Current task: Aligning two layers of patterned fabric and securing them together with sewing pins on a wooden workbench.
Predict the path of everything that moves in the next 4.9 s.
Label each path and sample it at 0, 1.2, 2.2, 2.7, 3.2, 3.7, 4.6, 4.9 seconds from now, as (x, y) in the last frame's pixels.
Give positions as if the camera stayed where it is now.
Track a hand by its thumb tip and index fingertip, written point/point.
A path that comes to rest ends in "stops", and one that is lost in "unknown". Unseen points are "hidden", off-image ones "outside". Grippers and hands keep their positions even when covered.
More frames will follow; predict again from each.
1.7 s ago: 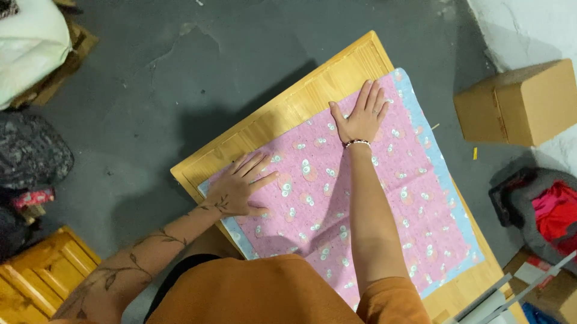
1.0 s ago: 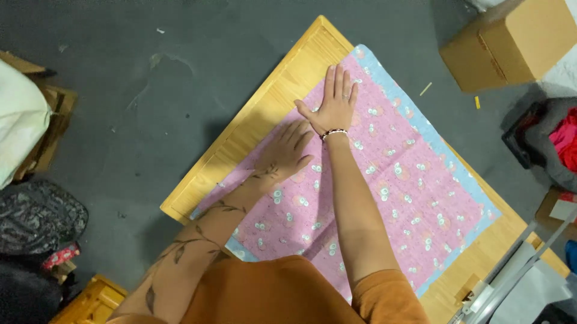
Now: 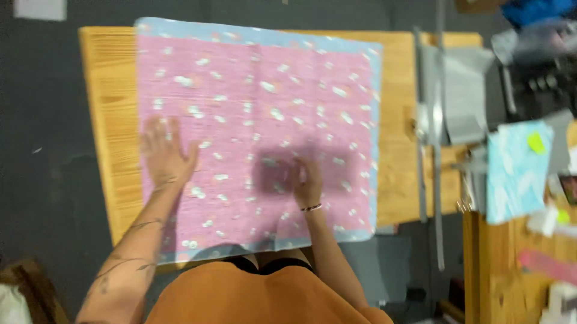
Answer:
clear plastic pin container: hidden (477, 168) (228, 176) (184, 172) (155, 148) (103, 99) stops
left hand: (196, 143)/(173, 119) (304, 154)/(299, 143) (223, 184)/(234, 171) (172, 178)/(181, 164) (164, 155)/(155, 138) (117, 100)/(91, 84) (168, 85)/(147, 72) (164, 90)/(144, 77)
right hand: (299, 166)/(295, 158) (471, 171)/(482, 162) (234, 174)/(233, 165) (193, 166)/(194, 157) (174, 134)/(172, 131) (171, 117)/(170, 116) (138, 53)/(136, 49) (140, 53)/(139, 50)

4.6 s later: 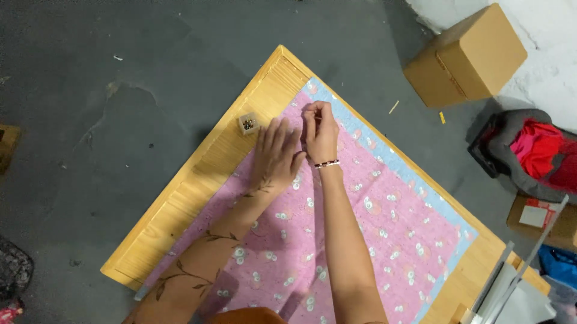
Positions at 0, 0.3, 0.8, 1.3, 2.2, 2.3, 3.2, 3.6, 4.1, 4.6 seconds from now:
left hand: (303, 151)/(298, 130) (292, 147)/(288, 128) (293, 147)/(287, 124) (301, 153)/(294, 124) stops
right hand: (306, 112)/(308, 109) (301, 106)/(304, 105) (295, 106)/(299, 107) (298, 103)/(295, 108) (296, 105)/(294, 108) (298, 105)/(296, 108) (288, 112)/(289, 114) (286, 115)/(288, 111) (283, 119)/(298, 108) (288, 115)/(291, 109)

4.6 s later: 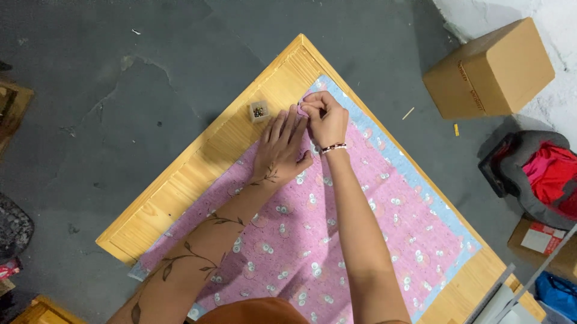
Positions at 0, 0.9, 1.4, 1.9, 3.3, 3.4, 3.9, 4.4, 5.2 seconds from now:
left hand: (306, 152)/(306, 118) (301, 149)/(302, 121) (291, 188)/(273, 158) (235, 222)/(234, 197) (145, 268)/(137, 262) (149, 268)/(137, 265) (145, 262)/(146, 252) (154, 253)/(140, 249) (148, 260)/(144, 249)
right hand: (301, 106)/(305, 100) (301, 125)/(301, 102) (300, 127)/(300, 101) (301, 128)/(301, 102) outside outside outside outside outside

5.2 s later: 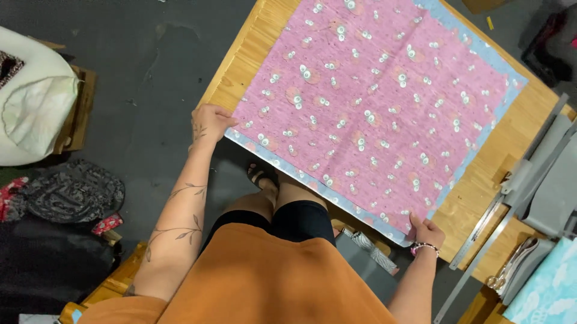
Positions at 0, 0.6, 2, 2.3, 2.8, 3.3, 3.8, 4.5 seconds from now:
pink patterned fabric: (371, 103) (368, 98) (352, 82) stops
blue patterned fabric: (374, 103) (371, 98) (355, 81) stops
left hand: (235, 121)/(230, 114) (235, 122)/(231, 116) (295, 112)/(280, 74) (272, 119)/(256, 93) (269, 116)/(255, 90) (261, 112)/(255, 93) (245, 107)/(243, 106) (242, 105)/(238, 110)
right hand: (410, 216)/(418, 221) (410, 216)/(422, 229) (312, 2)/outside (313, 2)/outside (339, 1)/(341, 0) (304, 56)/(308, 57) (251, 91)/(249, 96) (254, 91)/(251, 95)

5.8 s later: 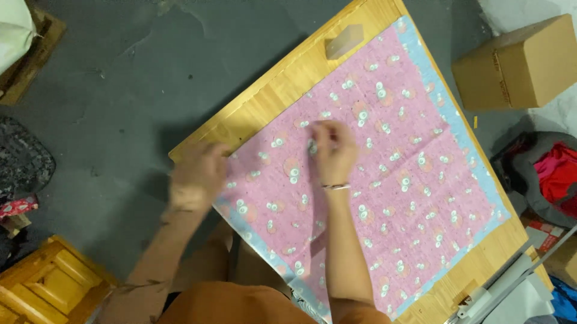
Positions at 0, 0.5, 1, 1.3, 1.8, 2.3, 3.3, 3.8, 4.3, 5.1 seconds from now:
pink patterned fabric: (361, 176) (361, 176) (361, 176) (361, 176) (356, 167) (357, 167) (368, 189) stops
blue patterned fabric: (363, 175) (363, 175) (363, 175) (363, 175) (359, 166) (360, 167) (370, 188) stops
left hand: (225, 160)/(229, 152) (332, 149)/(327, 114) (329, 148)/(327, 113) (311, 112)/(306, 114) (305, 109)/(300, 119) (296, 105)/(306, 101) (342, 137)/(351, 103) (350, 149)/(360, 113) (340, 199)/(358, 171) (352, 222)/(368, 181)
right hand: (315, 124)/(317, 126) (348, 115)/(350, 116) (317, 96)/(316, 91) (316, 96)/(316, 95) (315, 94)/(317, 94) (314, 94)/(317, 93) (364, 175)/(395, 164) (336, 190)/(367, 181) (357, 283)/(382, 294) (335, 260)/(360, 249)

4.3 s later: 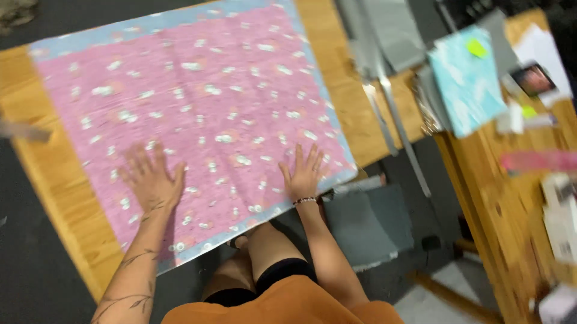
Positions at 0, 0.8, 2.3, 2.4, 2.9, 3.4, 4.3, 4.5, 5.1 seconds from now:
left hand: (183, 163)/(158, 141) (199, 163)/(167, 137) (181, 139)/(171, 116) (159, 150)/(149, 129) (166, 163)/(146, 136) (180, 162)/(153, 133) (208, 125)/(183, 104) (241, 119)/(238, 96) (220, 130)/(190, 104)
right hand: (279, 164)/(298, 144) (237, 184)/(238, 158) (194, 152)/(187, 134) (167, 155)/(160, 136) (151, 157)/(150, 128) (264, 100)/(279, 73) (261, 108)/(279, 72) stops

